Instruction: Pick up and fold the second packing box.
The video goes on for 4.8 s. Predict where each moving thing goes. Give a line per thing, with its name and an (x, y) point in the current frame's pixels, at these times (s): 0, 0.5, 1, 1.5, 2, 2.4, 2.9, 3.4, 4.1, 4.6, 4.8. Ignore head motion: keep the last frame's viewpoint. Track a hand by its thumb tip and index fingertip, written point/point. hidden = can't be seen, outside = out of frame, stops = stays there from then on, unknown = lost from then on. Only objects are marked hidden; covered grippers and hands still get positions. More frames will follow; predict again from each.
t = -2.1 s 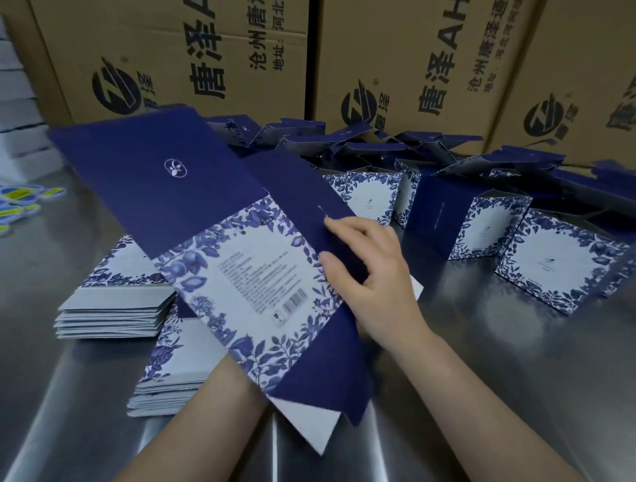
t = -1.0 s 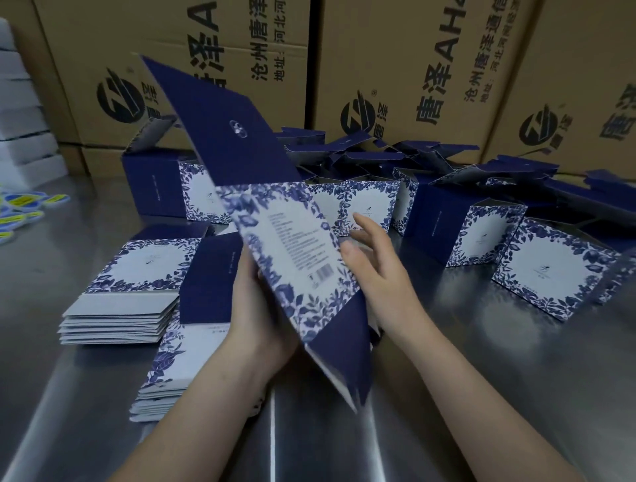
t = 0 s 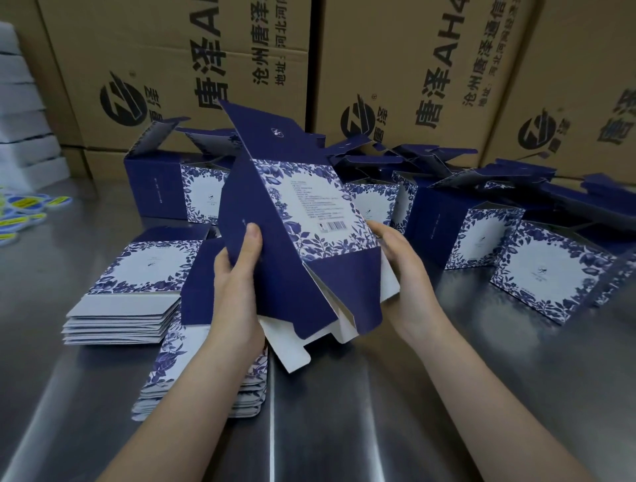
navy and white floral packing box: (303, 238) (287, 229) (315, 214) (320, 217) (317, 214) (338, 222) (337, 232) (335, 242) (343, 244) (336, 255) (340, 254)
left hand: (253, 223)/(249, 236) (218, 219)/(236, 230) (275, 223)/(265, 215) (285, 234)/(267, 206) (252, 233)/(275, 194) (312, 250)/(279, 188) (289, 244)/(280, 195) (286, 253)/(302, 191) (314, 257)/(322, 227) (296, 253)/(308, 229) (297, 252)/(307, 225)
right hand: (375, 233)/(357, 221) (360, 242)/(336, 227) (363, 247)/(357, 227) (394, 231)/(380, 239) (409, 233)/(366, 208) (423, 221)/(382, 233) (379, 239)/(402, 199) (400, 238)/(381, 220) (403, 252)/(397, 183) (364, 249)/(407, 201) (364, 244)/(391, 195)

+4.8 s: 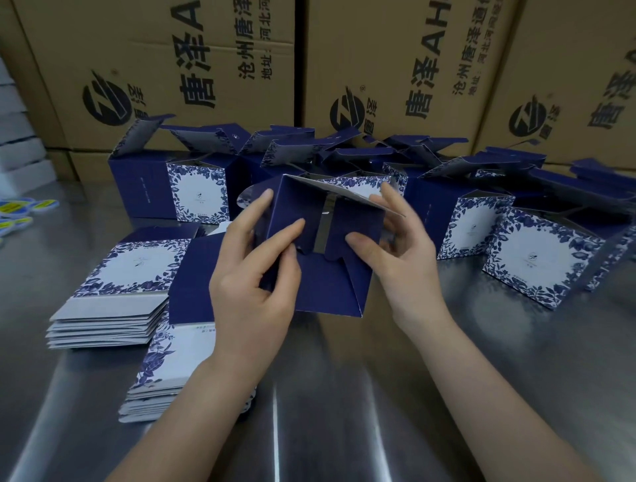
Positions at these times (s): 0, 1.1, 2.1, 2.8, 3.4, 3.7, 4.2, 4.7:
navy and white floral packing box: (326, 246) (332, 253) (326, 261) (325, 269) (321, 263) (333, 255) (336, 226) (305, 211)
left hand: (281, 246)/(291, 219) (290, 251)/(277, 197) (304, 260)/(279, 196) (304, 263)/(281, 208) (309, 258)/(273, 187) (326, 274)/(283, 192) (242, 213)/(252, 223) (240, 214)/(262, 213)
right hand: (349, 235)/(376, 185) (376, 222)/(378, 178) (331, 265)/(351, 203) (328, 262)/(354, 207) (337, 247)/(351, 202) (348, 237)/(365, 204) (398, 208)/(411, 196) (390, 211)/(381, 196)

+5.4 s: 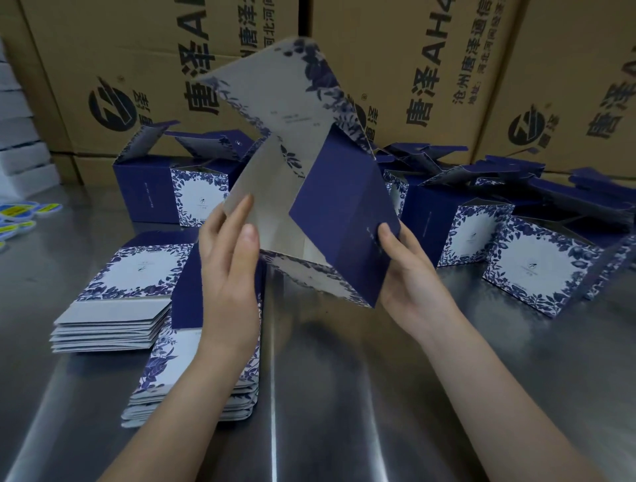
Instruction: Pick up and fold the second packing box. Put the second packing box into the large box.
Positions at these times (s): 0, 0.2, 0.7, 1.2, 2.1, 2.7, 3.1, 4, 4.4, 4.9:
navy and white floral packing box: (313, 209) (308, 213) (321, 223) (316, 226) (343, 245) (336, 245) (340, 248) (331, 242) (328, 249) (325, 252)
left hand: (243, 225)/(253, 192) (274, 234)/(263, 196) (312, 260)/(272, 203) (307, 278)/(275, 228) (336, 288)/(287, 216) (330, 289)/(279, 219) (325, 288)/(280, 214) (314, 295)/(281, 214) (313, 301)/(278, 214) (315, 290)/(271, 212)
right hand: (377, 226)/(372, 210) (369, 230)/(363, 216) (413, 230)/(413, 225) (303, 266)/(280, 228) (317, 248)/(318, 242) (305, 243)/(304, 246) (319, 266)/(321, 276) (299, 284)/(303, 291) (297, 270)/(294, 279) (311, 253)/(315, 264)

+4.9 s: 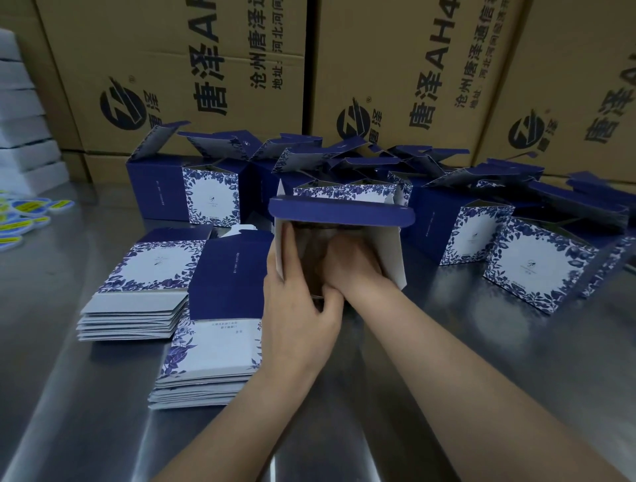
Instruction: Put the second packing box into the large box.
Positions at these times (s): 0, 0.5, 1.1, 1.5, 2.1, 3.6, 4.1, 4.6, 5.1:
navy and white floral packing box: (336, 248) (334, 246) (336, 260) (343, 283) (341, 283) (337, 283) stops
left hand: (328, 284)/(288, 210) (317, 278)/(286, 209) (311, 264)/(291, 207) (319, 260)/(281, 189) (289, 244)/(323, 240) (287, 251)/(287, 214) (290, 246)/(302, 228) (291, 255)/(304, 241) (293, 242)/(318, 251)
right hand: (321, 250)/(325, 261) (320, 234)/(317, 234) (381, 180)/(363, 165) (402, 198)/(376, 183) (366, 226)/(371, 195) (366, 245)/(369, 216) (379, 236)/(359, 226) (371, 247)/(358, 239) (370, 239)/(360, 231)

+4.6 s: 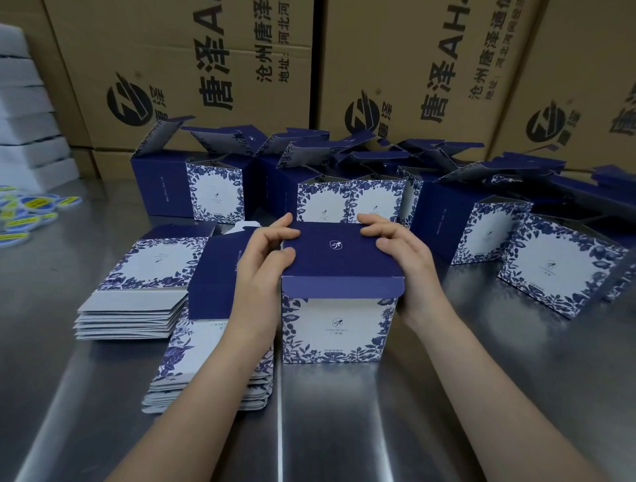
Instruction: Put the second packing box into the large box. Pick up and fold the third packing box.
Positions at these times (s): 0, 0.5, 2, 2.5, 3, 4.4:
navy and white floral packing box: (340, 288) (339, 288) (326, 276) (328, 272) (351, 257) (448, 229)
left hand: (291, 254)/(306, 239) (293, 240)/(319, 249) (309, 260)/(310, 251) (309, 255)/(315, 244) (281, 258)/(286, 236) (275, 293)/(271, 265)
right hand: (377, 245)/(363, 237) (376, 237)/(365, 228) (357, 262)/(356, 247) (345, 265)/(348, 239) (368, 245)/(369, 229) (459, 221)/(451, 196)

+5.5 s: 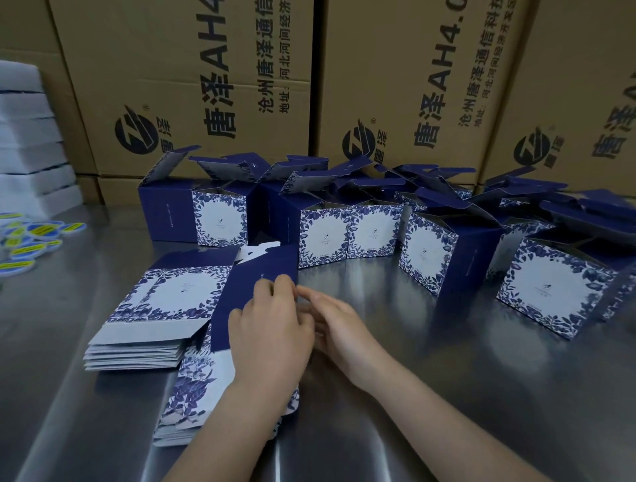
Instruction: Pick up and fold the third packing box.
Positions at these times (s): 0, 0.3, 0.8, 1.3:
flat navy and white floral packing box: (219, 308) (235, 312) (282, 313) (323, 285)
left hand: (297, 303)/(290, 288) (317, 314)/(307, 297) (303, 295)/(299, 274) (290, 300)/(242, 252)
right hand: (307, 294)/(287, 287) (306, 310)/(305, 290) (344, 306)/(336, 279) (395, 290)/(380, 259)

